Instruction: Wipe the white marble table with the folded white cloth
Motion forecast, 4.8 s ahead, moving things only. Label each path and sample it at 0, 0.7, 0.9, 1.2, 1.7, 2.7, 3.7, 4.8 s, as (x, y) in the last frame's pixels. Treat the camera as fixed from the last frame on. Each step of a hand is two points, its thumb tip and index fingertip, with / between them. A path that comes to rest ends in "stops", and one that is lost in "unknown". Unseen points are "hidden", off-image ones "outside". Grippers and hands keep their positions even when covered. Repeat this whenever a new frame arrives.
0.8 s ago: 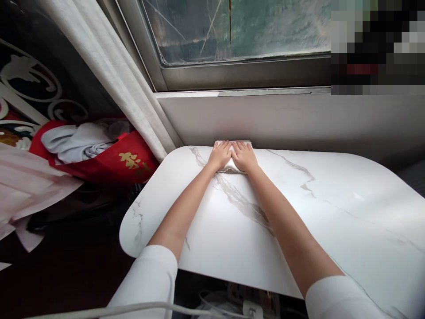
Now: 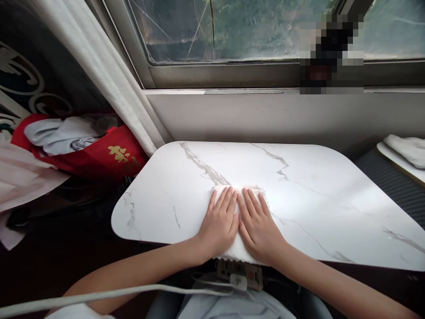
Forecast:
folded white cloth: (238, 222) (243, 159) (246, 152) (247, 150) (257, 173) (291, 168) (308, 180) (350, 186)
left hand: (237, 213)/(239, 193) (241, 153)/(242, 145) (244, 147)/(245, 140) (246, 146)/(247, 139) (257, 167)/(256, 157) (289, 160)/(285, 151) (309, 173)/(303, 162) (352, 177)/(341, 165)
right hand: (238, 220)/(234, 193) (245, 153)/(242, 145) (249, 146)/(246, 139) (250, 146)/(247, 139) (260, 169)/(256, 158) (293, 160)/(285, 152) (312, 175)/(303, 164) (353, 177)/(339, 165)

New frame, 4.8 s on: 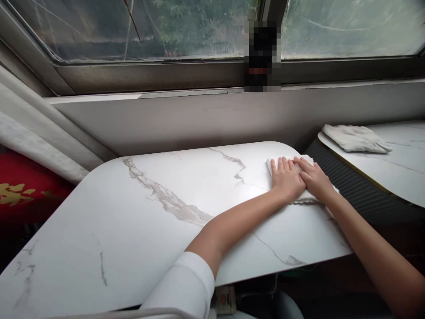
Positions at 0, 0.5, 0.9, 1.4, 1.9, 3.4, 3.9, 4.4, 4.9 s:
folded white cloth: (299, 179) (284, 153) (289, 161) (308, 224) (264, 203) (235, 231) (217, 223) (210, 160) (209, 159)
left hand: (299, 171)/(290, 160) (281, 146)/(276, 140) (287, 154)/(281, 146) (303, 216)/(300, 194) (265, 196)/(262, 179) (235, 223)/(236, 200) (212, 212)/(215, 192) (203, 151)/(205, 144) (204, 152)/(205, 145)
right hand: (301, 170)/(289, 160) (284, 147)/(276, 142) (289, 156)/(282, 148) (305, 221)/(301, 194) (267, 196)/(263, 181) (237, 226)/(231, 200) (218, 218)/(212, 198) (208, 154)/(207, 145) (208, 155)/(207, 145)

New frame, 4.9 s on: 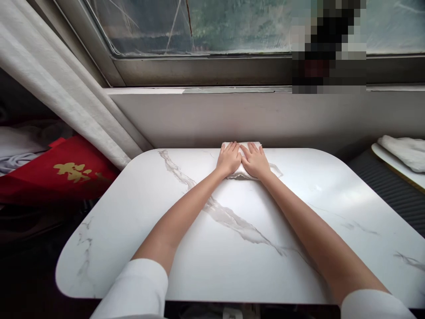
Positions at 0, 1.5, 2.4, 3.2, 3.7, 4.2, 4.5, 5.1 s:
folded white cloth: (242, 160) (206, 158) (178, 271) (175, 162) (159, 195) (105, 264) (129, 201) (155, 166)
left hand: (238, 152)/(239, 145) (203, 151)/(204, 143) (174, 252)/(183, 220) (172, 154)/(177, 147) (155, 184)/(164, 171) (94, 244)/(114, 217) (122, 191)/(132, 177) (151, 159)/(158, 150)
right hand: (242, 156)/(241, 145) (206, 152)/(206, 143) (181, 272)/(175, 227) (173, 156)/(179, 146) (155, 190)/(163, 172) (78, 273)/(99, 227) (123, 192)/(133, 176) (150, 160)/(158, 150)

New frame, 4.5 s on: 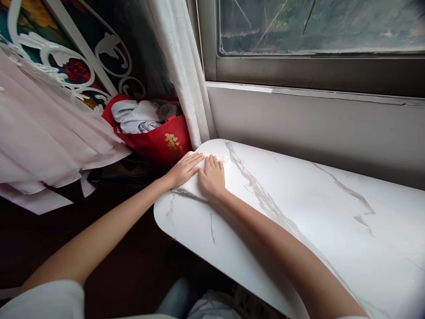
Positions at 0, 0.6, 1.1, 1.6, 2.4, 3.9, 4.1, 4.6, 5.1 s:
folded white cloth: (200, 175) (220, 153) (209, 191) (219, 209) (253, 158) (287, 165) (287, 165) (295, 208) (320, 284)
left hand: (198, 166)/(204, 157) (219, 146)/(224, 140) (208, 178)/(217, 167) (219, 193)/(228, 181) (251, 150)/(255, 144) (287, 157)/(288, 150) (287, 157)/(288, 150) (296, 197)/(297, 183) (314, 276)/(324, 245)
right hand: (201, 167)/(207, 157) (220, 147)/(227, 140) (208, 188)/(214, 169) (215, 202)/(221, 179) (257, 152)/(257, 145) (293, 159)/(290, 150) (293, 160)/(290, 151) (302, 204)/(300, 187) (322, 285)/(326, 246)

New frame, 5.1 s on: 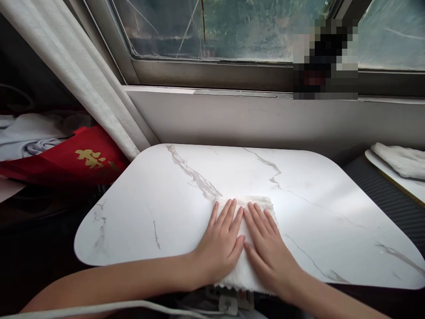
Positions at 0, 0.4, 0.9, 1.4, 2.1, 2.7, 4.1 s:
folded white cloth: (244, 239) (246, 169) (249, 161) (279, 223) (278, 175) (278, 167) (313, 171)
left hand: (243, 235)/(247, 209) (244, 160)/(244, 153) (248, 154)/(246, 147) (282, 217)/(280, 196) (277, 167)/(275, 158) (279, 160)/(276, 151) (316, 165)/(309, 154)
right hand: (247, 239)/(243, 209) (248, 161)/(246, 153) (252, 155)/(249, 148) (283, 218)/(278, 195) (281, 167)/(279, 158) (283, 160)/(280, 152) (315, 163)/(308, 154)

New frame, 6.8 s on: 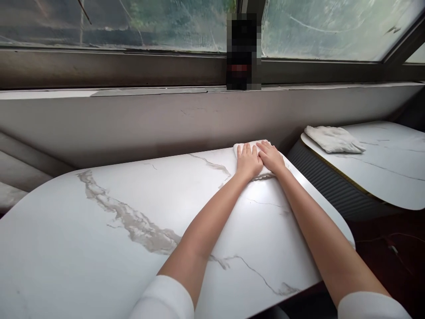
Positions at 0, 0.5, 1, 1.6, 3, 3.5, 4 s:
folded white cloth: (259, 160) (269, 221) (246, 252) (217, 164) (182, 267) (176, 174) (171, 184)
left hand: (259, 155)/(254, 146) (268, 217)/(263, 194) (242, 242)/(238, 209) (212, 156)/(212, 147) (179, 250)/(181, 217) (169, 163)/(173, 154) (165, 172)/(169, 162)
right hand: (261, 152)/(255, 145) (275, 213)/(262, 192) (247, 245)/(238, 214) (216, 160)/(215, 148) (181, 261)/(174, 224) (171, 168)/(173, 155) (168, 178)/(170, 163)

